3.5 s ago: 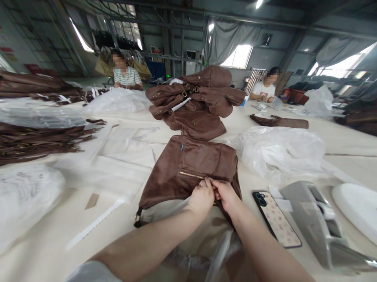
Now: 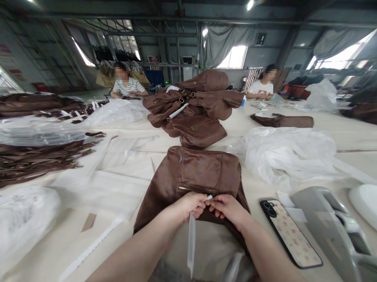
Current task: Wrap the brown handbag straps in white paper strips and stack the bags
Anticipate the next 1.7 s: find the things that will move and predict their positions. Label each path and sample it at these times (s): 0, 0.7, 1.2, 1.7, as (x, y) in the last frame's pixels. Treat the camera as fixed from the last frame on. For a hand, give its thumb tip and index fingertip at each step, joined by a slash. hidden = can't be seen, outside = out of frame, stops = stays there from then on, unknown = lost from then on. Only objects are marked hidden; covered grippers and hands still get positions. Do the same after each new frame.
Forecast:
white paper strip: (192, 235) (200, 246) stops
left hand: (212, 194)/(208, 205) (210, 194)/(210, 204) (208, 206)/(211, 200) (211, 202)/(213, 206)
right hand: (209, 203)/(208, 207) (216, 196)/(214, 202) (214, 192)/(219, 208) (213, 197)/(216, 206)

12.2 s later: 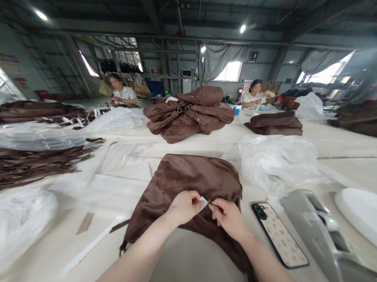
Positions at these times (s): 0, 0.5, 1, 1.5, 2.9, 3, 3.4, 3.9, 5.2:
left hand: (203, 199)/(201, 206) (202, 203)/(204, 208) (209, 202)/(207, 208) (206, 201)/(205, 207) (205, 211)/(209, 206) (206, 213)/(210, 205) (203, 194)/(205, 202) (207, 204)/(207, 209) (206, 203)/(205, 207)
right hand: (210, 204)/(211, 212) (209, 205)/(210, 212) (217, 208)/(212, 214) (205, 203)/(205, 209) (210, 201)/(213, 211) (212, 200)/(213, 211) (208, 199)/(208, 206) (246, 215)/(240, 213) unknown

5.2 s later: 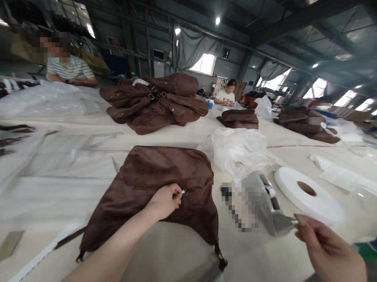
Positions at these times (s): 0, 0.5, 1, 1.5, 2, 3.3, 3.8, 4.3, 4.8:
brown handbag with strap: (159, 188) (155, 184) (161, 184) (162, 186) (163, 183) (161, 184) (164, 185) (163, 183) (166, 181)
small white paper piece: (182, 192) (180, 193) (182, 195) (186, 193) (185, 192) (181, 195) (189, 194) (191, 188) hidden
left hand: (182, 195)/(182, 199) (176, 195)/(180, 191) (179, 196)/(182, 198) (182, 197)/(185, 198) (181, 194)/(180, 191) (180, 189)/(180, 187) (185, 187)/(185, 187) (187, 188)/(187, 187) (184, 185)/(185, 175)

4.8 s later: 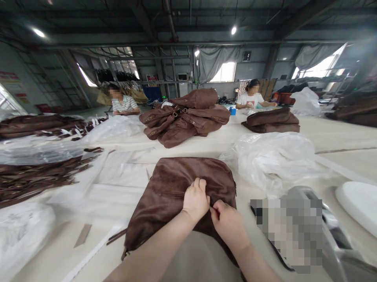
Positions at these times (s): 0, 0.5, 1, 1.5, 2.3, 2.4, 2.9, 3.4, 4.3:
brown handbag with strap: (186, 193) (175, 195) (175, 195) (175, 195) (175, 195) (175, 195) (175, 195) (175, 195) (204, 187)
long white paper strip: hidden hidden hidden hidden hidden hidden (174, 193) (193, 231) outside
left hand: (205, 198)/(206, 188) (179, 176)/(165, 165) (181, 181)/(167, 166) (180, 181)/(169, 166) (166, 184)/(165, 171) (169, 187)/(168, 173) (166, 192)/(175, 169) (193, 192)/(194, 180) outside
right hand: (214, 209)/(216, 214) (205, 205)/(201, 203) (207, 202)/(208, 205) (186, 239)/(181, 214) (250, 171)/(247, 169) (261, 170)/(260, 168) (193, 207)/(183, 200) (206, 199)/(197, 187) (173, 223)/(172, 231)

